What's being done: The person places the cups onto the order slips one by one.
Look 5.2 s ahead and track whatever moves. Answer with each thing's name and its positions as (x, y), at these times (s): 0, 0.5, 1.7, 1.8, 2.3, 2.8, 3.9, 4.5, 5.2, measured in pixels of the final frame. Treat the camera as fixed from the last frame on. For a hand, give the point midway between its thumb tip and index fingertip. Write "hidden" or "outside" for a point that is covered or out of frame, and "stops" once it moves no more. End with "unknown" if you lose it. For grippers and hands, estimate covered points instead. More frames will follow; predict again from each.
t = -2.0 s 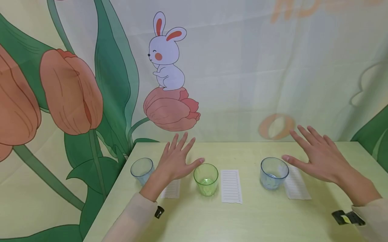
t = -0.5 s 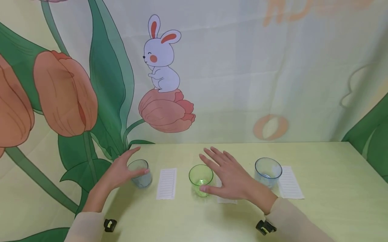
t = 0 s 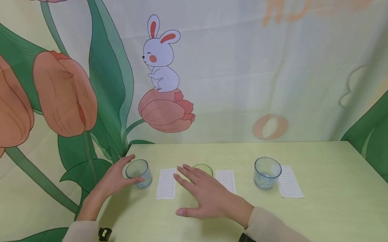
small blue glass cup: (139, 173) (139, 173) (139, 173) (139, 173) (140, 172) (153, 171) (164, 170) stops
left hand: (144, 163) (144, 164) (143, 164) (144, 164) (145, 164) (157, 163) (167, 161) stops
right hand: (178, 187) (167, 199) (173, 198) stops

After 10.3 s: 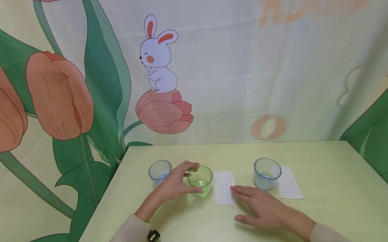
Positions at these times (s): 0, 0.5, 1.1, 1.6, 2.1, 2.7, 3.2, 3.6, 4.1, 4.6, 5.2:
green glass cup: (201, 182) (201, 182) (200, 181) (201, 182) (206, 179) (221, 175) (225, 175) stops
left hand: (201, 172) (201, 172) (201, 172) (201, 172) (206, 170) (220, 166) (223, 167) stops
right hand: (231, 196) (232, 205) stops

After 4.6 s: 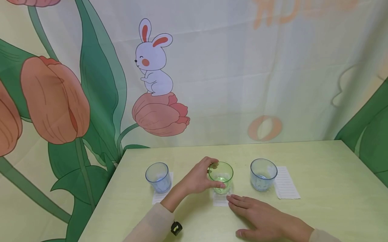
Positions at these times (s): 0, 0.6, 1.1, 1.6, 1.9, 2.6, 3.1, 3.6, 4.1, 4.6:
left hand: (220, 169) (220, 169) (220, 169) (219, 168) (215, 164) (203, 157) (203, 155) (218, 156) (251, 164) (260, 164)
right hand: (229, 209) (229, 209) (229, 209) (228, 208) (231, 202) (249, 167) (260, 161) (269, 159) (279, 162) (286, 171)

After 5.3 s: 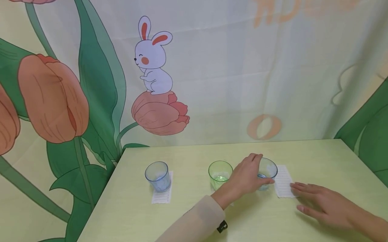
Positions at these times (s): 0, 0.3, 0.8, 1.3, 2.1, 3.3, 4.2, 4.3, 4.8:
wide blue glass cup: (264, 173) (264, 173) (264, 173) (264, 173) (264, 173) (265, 173) (277, 164) (278, 164) (282, 165)
left hand: (262, 163) (261, 163) (262, 164) (261, 164) (261, 165) (261, 164) (272, 156) (273, 155) (276, 156)

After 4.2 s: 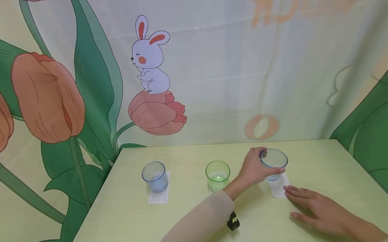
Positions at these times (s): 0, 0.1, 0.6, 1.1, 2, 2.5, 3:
wide blue glass cup: (273, 164) (275, 164) (278, 165) (281, 167) stops
left hand: (268, 155) (270, 155) (273, 156) (276, 159) stops

